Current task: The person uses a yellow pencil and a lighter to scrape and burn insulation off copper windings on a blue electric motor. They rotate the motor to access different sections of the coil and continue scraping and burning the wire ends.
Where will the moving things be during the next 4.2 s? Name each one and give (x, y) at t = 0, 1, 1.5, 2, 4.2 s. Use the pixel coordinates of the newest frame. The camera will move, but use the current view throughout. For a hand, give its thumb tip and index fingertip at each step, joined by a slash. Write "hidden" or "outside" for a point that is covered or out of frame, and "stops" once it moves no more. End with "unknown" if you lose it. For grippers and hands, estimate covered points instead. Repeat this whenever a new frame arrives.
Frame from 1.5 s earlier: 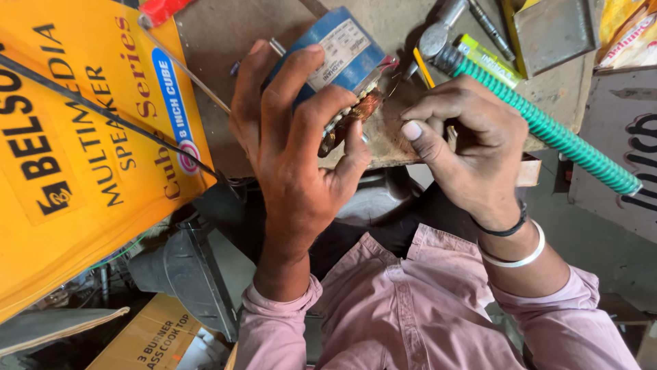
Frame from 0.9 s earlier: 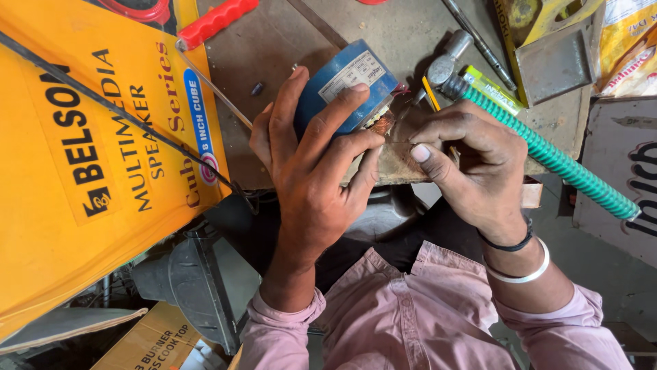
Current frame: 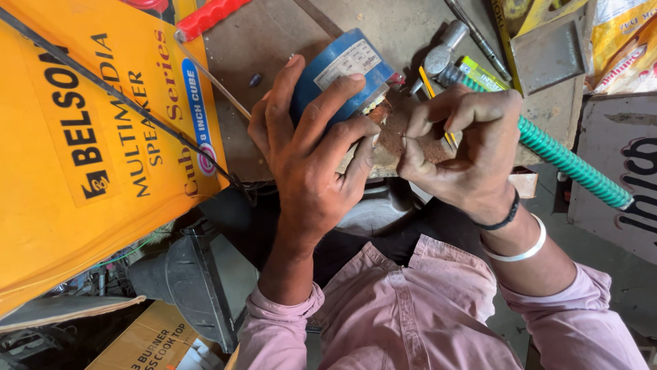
left hand: (373, 134)/(369, 129) (378, 144)/(373, 135) (374, 145)/(367, 133) (370, 146)/(366, 137) (385, 131)/(382, 124)
right hand: (395, 139)/(457, 118) (379, 136)/(445, 120) (368, 134)/(428, 121) (423, 154)/(460, 134) (370, 260)/(373, 241)

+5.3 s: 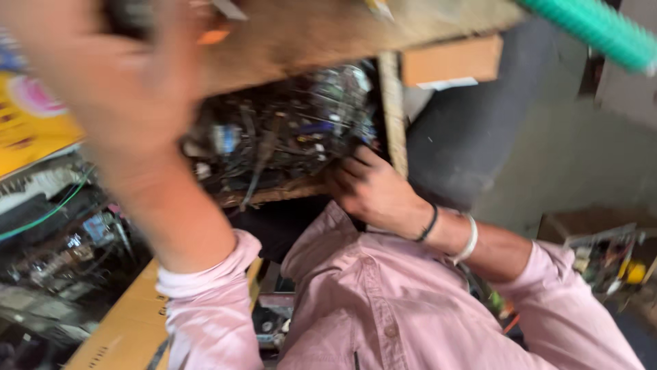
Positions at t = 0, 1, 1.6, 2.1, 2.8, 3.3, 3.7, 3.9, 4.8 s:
wooden drawer of small parts: (293, 139) hidden hidden outside stops
right hand: (346, 196)/(336, 177) (435, 159)/(442, 159) (451, 150)/(451, 147) (383, 145)/(386, 128) (463, 51)/(460, 37) outside outside outside outside

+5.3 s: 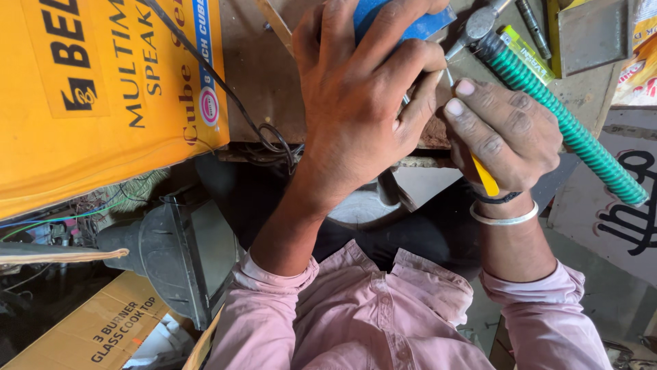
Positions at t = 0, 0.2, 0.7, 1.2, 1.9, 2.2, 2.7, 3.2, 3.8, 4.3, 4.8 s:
blue electric motor: (400, 21) (402, 22) (402, 23) (395, 19) (403, 16) (397, 20) (382, 27) (386, 29) (392, 39) (401, 41) (405, 40)
yellow tweezers: (479, 164) (480, 159) (484, 161) (488, 145) (455, 75) (454, 79) (584, 100) (487, 87) hidden hidden (486, 82)
left hand: (425, 74)/(428, 60) (423, 74)/(427, 63) (420, 75)/(427, 65) (428, 70)/(427, 53) (438, 69)/(437, 51) (436, 70)/(438, 49) (427, 68)/(425, 60) (408, 105)/(436, 35) (383, 102)/(412, 20) (398, 109)/(421, 77) (393, 118)/(423, 92)
right hand: (443, 106)/(451, 106) (445, 103)/(456, 104) (441, 103)/(451, 101) (460, 97)/(469, 87) (484, 71)/(465, 66) (484, 77)/(464, 70) (546, 84)/(526, 97) (492, 105)/(518, 82) (449, 94)/(455, 73) (448, 101)/(462, 68) (439, 107)/(456, 85)

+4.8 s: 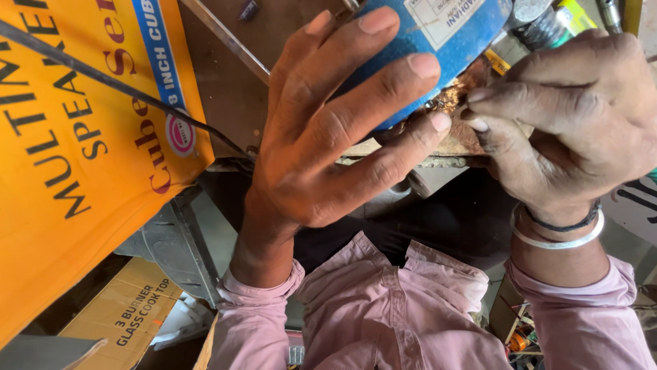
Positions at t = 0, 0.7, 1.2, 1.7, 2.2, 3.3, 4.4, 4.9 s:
yellow tweezers: (499, 64) (499, 64) (499, 64) (613, 86) (574, 103) (504, 120) (508, 116) (491, 104)
left hand: (403, 145)/(445, 125) (410, 134)/(444, 110) (419, 125)/(441, 114) (419, 131)/(434, 116) (413, 127)/(430, 118) (412, 123)/(431, 115) (405, 120)/(423, 119) (407, 122)/(422, 120)
right hand: (462, 124)/(487, 97) (448, 153)/(476, 134) (535, 97)/(565, 72) (589, 111)/(584, 110) (589, 150)/(574, 132) (528, 167)/(506, 138) (520, 155)/(525, 128) (503, 148)/(507, 125)

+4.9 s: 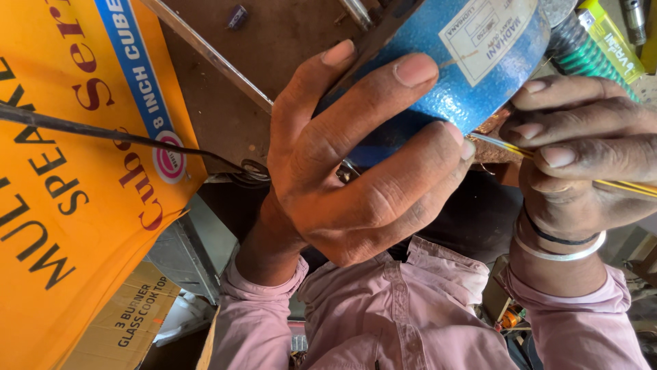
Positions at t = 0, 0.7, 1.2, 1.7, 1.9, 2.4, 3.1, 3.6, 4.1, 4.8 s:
blue electric motor: (450, 64) (447, 61) (461, 64) (445, 57) (438, 55) (441, 60) (447, 61) (456, 60) (457, 68) (448, 68)
yellow tweezers: (565, 168) (570, 166) (580, 175) (654, 222) (596, 243) (613, 205) (601, 224) (616, 204) (601, 234) (633, 196)
left hand: (438, 157)/(461, 161) (433, 155)/(456, 154) (444, 159)/(473, 157) (447, 161)/(466, 146) (455, 153)/(460, 152) (461, 147)/(463, 154) (461, 153)/(474, 158) (469, 154)/(488, 156) (471, 157)/(492, 159) (463, 156)/(487, 151)
right hand: (548, 186)/(549, 155) (536, 177)/(543, 150) (535, 185)/(550, 160) (518, 188)/(561, 155) (470, 183)/(510, 153) (516, 133)/(532, 120) (490, 162)/(524, 127) (513, 138)/(543, 101) (508, 142)/(534, 128) (518, 149)/(521, 134)

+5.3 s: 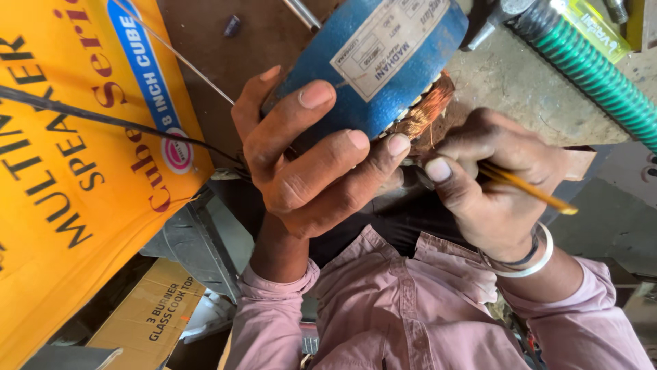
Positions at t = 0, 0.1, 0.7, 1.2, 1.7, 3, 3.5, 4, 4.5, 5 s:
yellow tweezers: (518, 183) (521, 179) (504, 91) (512, 98) stops
yellow-green lighter: (592, 29) (592, 29) (592, 29) outside (602, 11) (431, 162) (448, 151) (443, 146) (433, 143) (433, 146)
left hand: (414, 150)/(401, 149) (415, 151)/(399, 153) (410, 154)/(401, 153) (389, 138)/(405, 156) (399, 148)/(392, 143) (421, 168)/(399, 147) (421, 155)/(401, 148) (414, 140)/(403, 147) (415, 143)/(403, 147) (423, 153)/(403, 149)
right hand: (433, 154)/(446, 158) (442, 149)/(461, 150) (524, 97)/(548, 76) (613, 12)/(631, 1) (592, 32)/(609, 24) (471, 146)/(413, 169) (460, 169)/(471, 122) (456, 165)/(471, 129) (447, 157)/(468, 126) (443, 159)/(468, 126)

